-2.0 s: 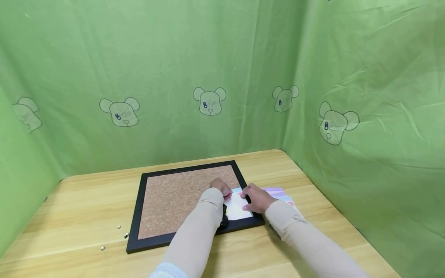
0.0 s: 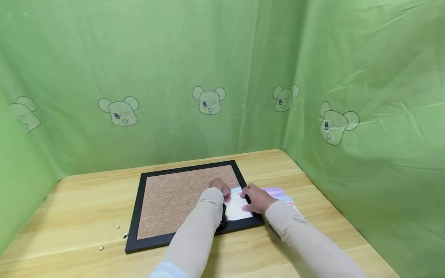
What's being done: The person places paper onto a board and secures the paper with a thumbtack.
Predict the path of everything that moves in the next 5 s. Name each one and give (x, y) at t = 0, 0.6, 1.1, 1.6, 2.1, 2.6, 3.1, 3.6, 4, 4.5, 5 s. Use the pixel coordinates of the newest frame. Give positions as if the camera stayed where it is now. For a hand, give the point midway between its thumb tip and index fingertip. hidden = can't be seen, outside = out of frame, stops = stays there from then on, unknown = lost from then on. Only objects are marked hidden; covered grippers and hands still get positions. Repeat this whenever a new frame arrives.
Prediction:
left hand: (239, 194) (238, 196) (237, 200) (234, 204) (229, 202) (200, 204) (171, 219) (161, 236) stops

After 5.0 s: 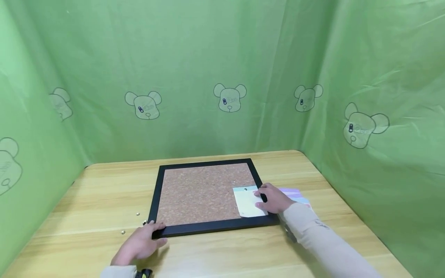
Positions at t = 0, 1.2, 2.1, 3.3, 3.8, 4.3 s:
pale note paper with teal header: (306, 203) (288, 211) (294, 212) (293, 210) (291, 211) (287, 203)
right hand: (266, 199) (285, 190) (304, 198) (304, 192) (303, 190) (300, 186)

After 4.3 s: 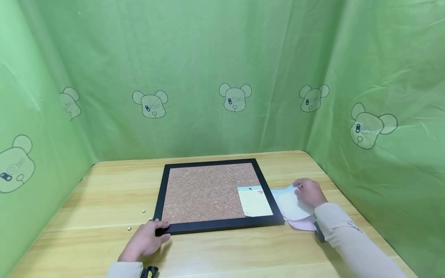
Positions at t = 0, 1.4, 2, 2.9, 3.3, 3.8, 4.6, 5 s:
pale note paper with teal header: (291, 203) (282, 179) (280, 176) (272, 178) (264, 183) (254, 186) (245, 193) (240, 194)
right hand: (305, 186) (301, 175) (298, 172) (292, 174) (284, 179) (273, 182) (262, 188) (259, 190)

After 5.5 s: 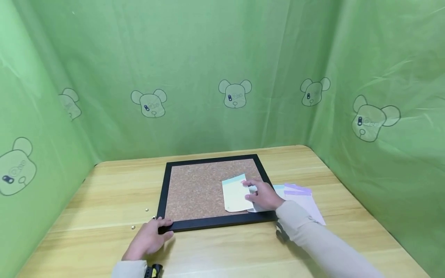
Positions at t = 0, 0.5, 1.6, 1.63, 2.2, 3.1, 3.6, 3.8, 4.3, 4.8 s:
pale note paper with teal header: (236, 193) (233, 195) (231, 196) (231, 196) (229, 194) (227, 198) stops
right hand: (255, 189) (251, 192) (248, 193) (248, 193) (247, 191) (245, 199) (245, 201) stops

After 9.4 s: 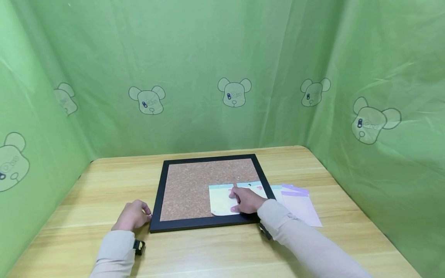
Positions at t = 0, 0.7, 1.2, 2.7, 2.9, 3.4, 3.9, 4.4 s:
small metal thumbtack: (150, 216) (150, 217) (151, 218) (160, 204) (164, 203) (173, 201) (178, 198) (187, 196)
left hand: (162, 216) (161, 216) (160, 216) (171, 205) (174, 204) (183, 200) (189, 199) (197, 196)

